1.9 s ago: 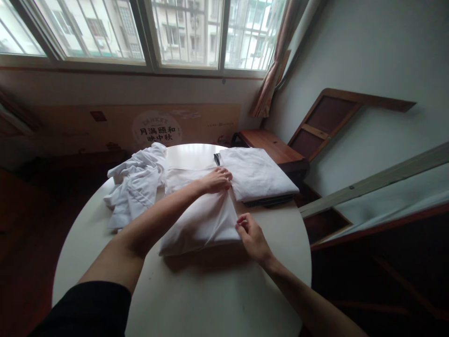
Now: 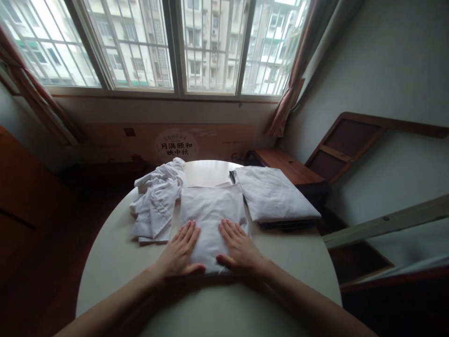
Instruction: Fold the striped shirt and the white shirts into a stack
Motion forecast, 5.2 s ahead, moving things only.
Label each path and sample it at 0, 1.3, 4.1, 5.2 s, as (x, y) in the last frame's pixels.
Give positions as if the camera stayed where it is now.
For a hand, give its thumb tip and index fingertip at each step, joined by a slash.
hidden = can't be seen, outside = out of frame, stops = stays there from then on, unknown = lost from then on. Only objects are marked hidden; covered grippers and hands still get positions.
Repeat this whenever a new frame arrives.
white shirt: (213, 223) (281, 171) (276, 182) (276, 182)
white button-up shirt: (159, 198) (159, 198) (204, 230) (200, 228)
left hand: (203, 267)/(200, 230) (251, 174)/(246, 165) unknown
right hand: (218, 260)/(220, 227) (289, 164)/(286, 154) (247, 205)/(254, 190) (242, 192)/(246, 176)

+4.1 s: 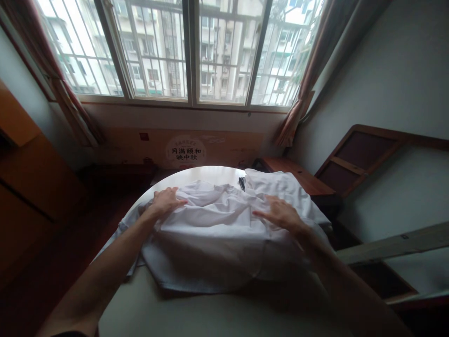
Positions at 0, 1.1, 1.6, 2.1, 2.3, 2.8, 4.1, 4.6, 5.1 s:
white button-up shirt: (214, 234) (211, 230) (200, 230) (215, 229) (218, 242) (219, 243) (200, 242) (203, 241) (212, 241)
right hand: (257, 212)/(264, 198) (253, 198)/(257, 183) (281, 249)/(280, 240) unknown

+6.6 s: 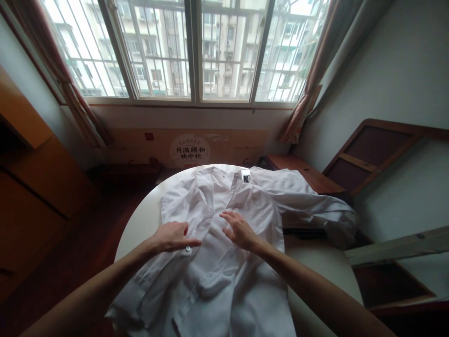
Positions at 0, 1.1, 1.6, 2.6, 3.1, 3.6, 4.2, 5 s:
white button-up shirt: (210, 248) (220, 252) (220, 245) (222, 234) (222, 231) (222, 235) (224, 240) (227, 234)
left hand: (199, 239)/(185, 233) (214, 268)/(218, 240) (207, 201)/(205, 193) (191, 170)/(192, 168) (192, 167)/(190, 166) (224, 183)/(224, 179) (213, 258)/(218, 229) (210, 182)/(210, 182)
right hand: (225, 231)/(220, 217) (248, 309)/(238, 273) (245, 223)/(243, 211) (265, 169)/(262, 167) (260, 170)/(262, 172) (226, 183)/(227, 176) (235, 266)/(228, 238) (239, 185)/(241, 187)

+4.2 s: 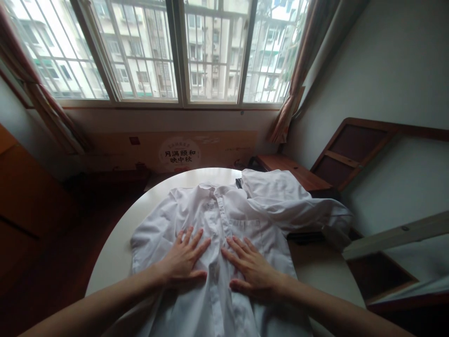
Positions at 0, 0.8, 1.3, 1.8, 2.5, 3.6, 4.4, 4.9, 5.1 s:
white button-up shirt: (216, 255) (221, 245) (217, 244) stops
left hand: (205, 277)/(210, 241) (200, 188)/(200, 188) (202, 185)/(198, 176) (206, 188)/(206, 186) (209, 186)/(208, 187) (210, 189)/(211, 191) (209, 188)/(211, 187) (206, 186)/(207, 186) (206, 186)/(207, 187)
right hand: (230, 286)/(221, 252) (231, 190)/(232, 192) (227, 183)/(224, 177) (216, 188)/(217, 188) (214, 182)/(213, 185) (213, 188)/(211, 188) (209, 190)/(209, 188) (211, 188)/(210, 189) (212, 184)/(212, 186)

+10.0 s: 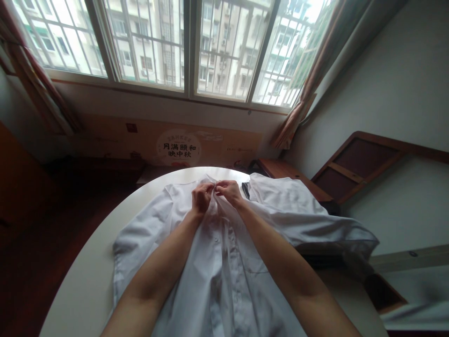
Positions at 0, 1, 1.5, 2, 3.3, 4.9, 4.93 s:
left hand: (212, 187)/(215, 186) (211, 186)/(214, 187) (212, 186)/(212, 183) (207, 187)/(208, 184) (197, 177)/(199, 175) (214, 200)/(213, 202) (214, 200)/(213, 202)

